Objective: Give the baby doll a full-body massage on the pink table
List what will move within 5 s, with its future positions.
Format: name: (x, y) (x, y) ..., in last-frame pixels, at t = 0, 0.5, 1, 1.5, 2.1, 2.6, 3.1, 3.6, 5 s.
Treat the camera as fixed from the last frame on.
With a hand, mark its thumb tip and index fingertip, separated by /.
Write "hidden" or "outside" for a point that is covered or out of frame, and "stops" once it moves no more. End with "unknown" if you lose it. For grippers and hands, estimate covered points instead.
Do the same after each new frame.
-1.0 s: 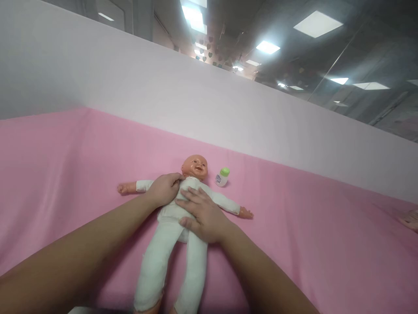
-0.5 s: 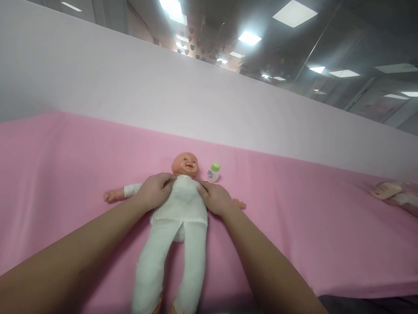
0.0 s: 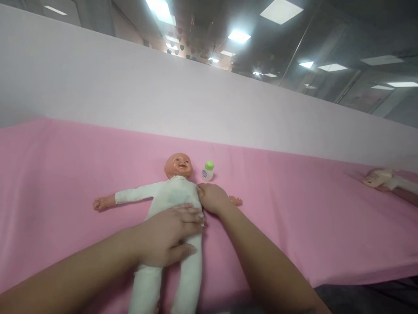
left hand: (198, 257)/(213, 240) (184, 206)/(186, 186) (159, 186)/(163, 189) (161, 187)/(161, 193) (161, 187)/(163, 191) (153, 193)/(156, 191) (134, 188)/(126, 183) (138, 176)/(132, 165) unknown
right hand: (198, 189)/(198, 196) (198, 190)/(200, 197) (157, 261)/(141, 248) (148, 265)/(142, 227) (172, 211)/(168, 191) (204, 190)/(203, 188) (222, 198)/(225, 194) (226, 183)/(228, 181) (224, 178)/(226, 184)

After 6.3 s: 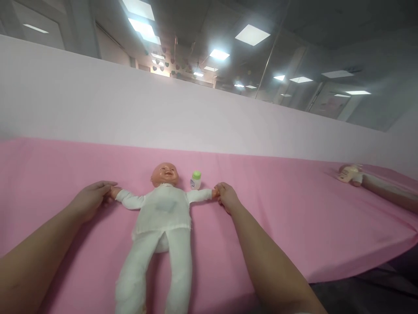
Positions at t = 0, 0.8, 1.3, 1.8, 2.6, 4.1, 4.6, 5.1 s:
right hand: (215, 184)/(215, 189) (211, 190)/(216, 193) (216, 187)/(216, 189) (212, 193)/(212, 189) (216, 188)/(215, 186) (216, 191)/(218, 191) (218, 187)/(219, 189) (216, 191)/(218, 190)

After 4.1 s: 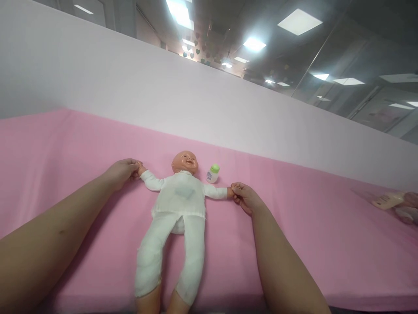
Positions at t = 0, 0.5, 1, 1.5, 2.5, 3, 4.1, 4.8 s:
left hand: (142, 168)/(142, 166) (141, 163)/(140, 166) (143, 166)/(142, 165) (139, 165)/(140, 166) (149, 177)/(150, 172) (162, 180)/(158, 173) (151, 172)/(146, 173) (168, 200)/(179, 192)
right hand: (232, 189)/(233, 188) (233, 185)/(234, 187) (232, 188)/(234, 188) (234, 182)/(233, 189) (222, 187)/(222, 187) (212, 192)/(216, 177) unknown

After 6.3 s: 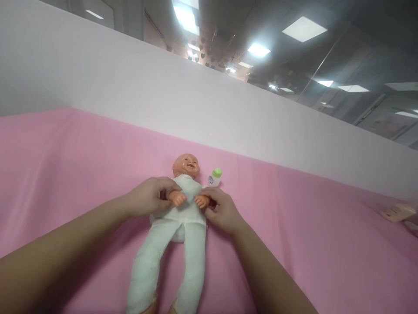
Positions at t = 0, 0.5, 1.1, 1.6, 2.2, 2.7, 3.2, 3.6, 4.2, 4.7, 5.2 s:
left hand: (173, 204)/(181, 195) (150, 171)/(146, 174) (169, 199)/(176, 189) (163, 188)/(168, 180) (156, 174)/(150, 175) (170, 197)/(182, 189) (161, 173)/(156, 177) (159, 176)/(153, 173) (170, 203)/(178, 194) (149, 170)/(143, 173) (170, 193)/(173, 184)

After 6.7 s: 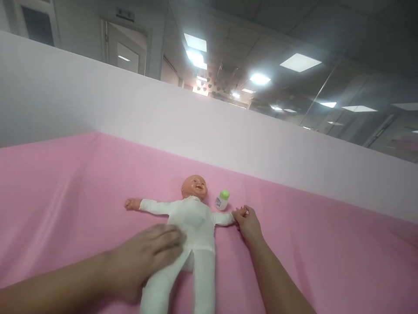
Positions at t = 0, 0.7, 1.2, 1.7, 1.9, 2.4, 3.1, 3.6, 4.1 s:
baby doll in white outfit: (189, 239) (192, 229) (192, 229) (191, 231) (191, 231) (192, 232) (192, 232) (194, 234) (194, 235)
left hand: (159, 280)/(186, 255) (176, 226)/(192, 214) (182, 259)/(197, 231) (175, 282)/(200, 259) (177, 254)/(195, 236) (179, 227)/(188, 212) (182, 279)/(201, 258) (177, 237)/(189, 218) (179, 239)/(190, 217)
right hand: (233, 212)/(243, 206) (214, 214)/(213, 205) (212, 214)/(214, 201) (240, 208)/(247, 207) (237, 205)/(245, 202) (205, 218)/(200, 204) (234, 208)/(239, 203) (229, 206)/(239, 196) (213, 213)/(211, 202)

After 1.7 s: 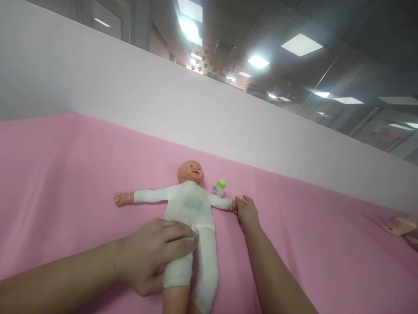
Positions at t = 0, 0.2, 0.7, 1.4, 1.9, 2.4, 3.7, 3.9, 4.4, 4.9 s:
left hand: (176, 274)/(201, 251) (177, 245)/(195, 228) (176, 217)/(185, 202) (183, 270)/(202, 249) (175, 228)/(188, 209) (178, 230)/(189, 208) (182, 224)/(191, 206) (182, 233)/(195, 218) (179, 238)/(200, 227) (181, 219)/(187, 201)
right hand: (236, 196)/(242, 195) (235, 194)/(242, 190) (203, 207)/(198, 194) (231, 197)/(236, 191) (227, 195)/(237, 185) (211, 202)/(209, 190) (210, 201)/(205, 192) (225, 195)/(226, 186) (232, 197)/(239, 192) (206, 205)/(198, 194)

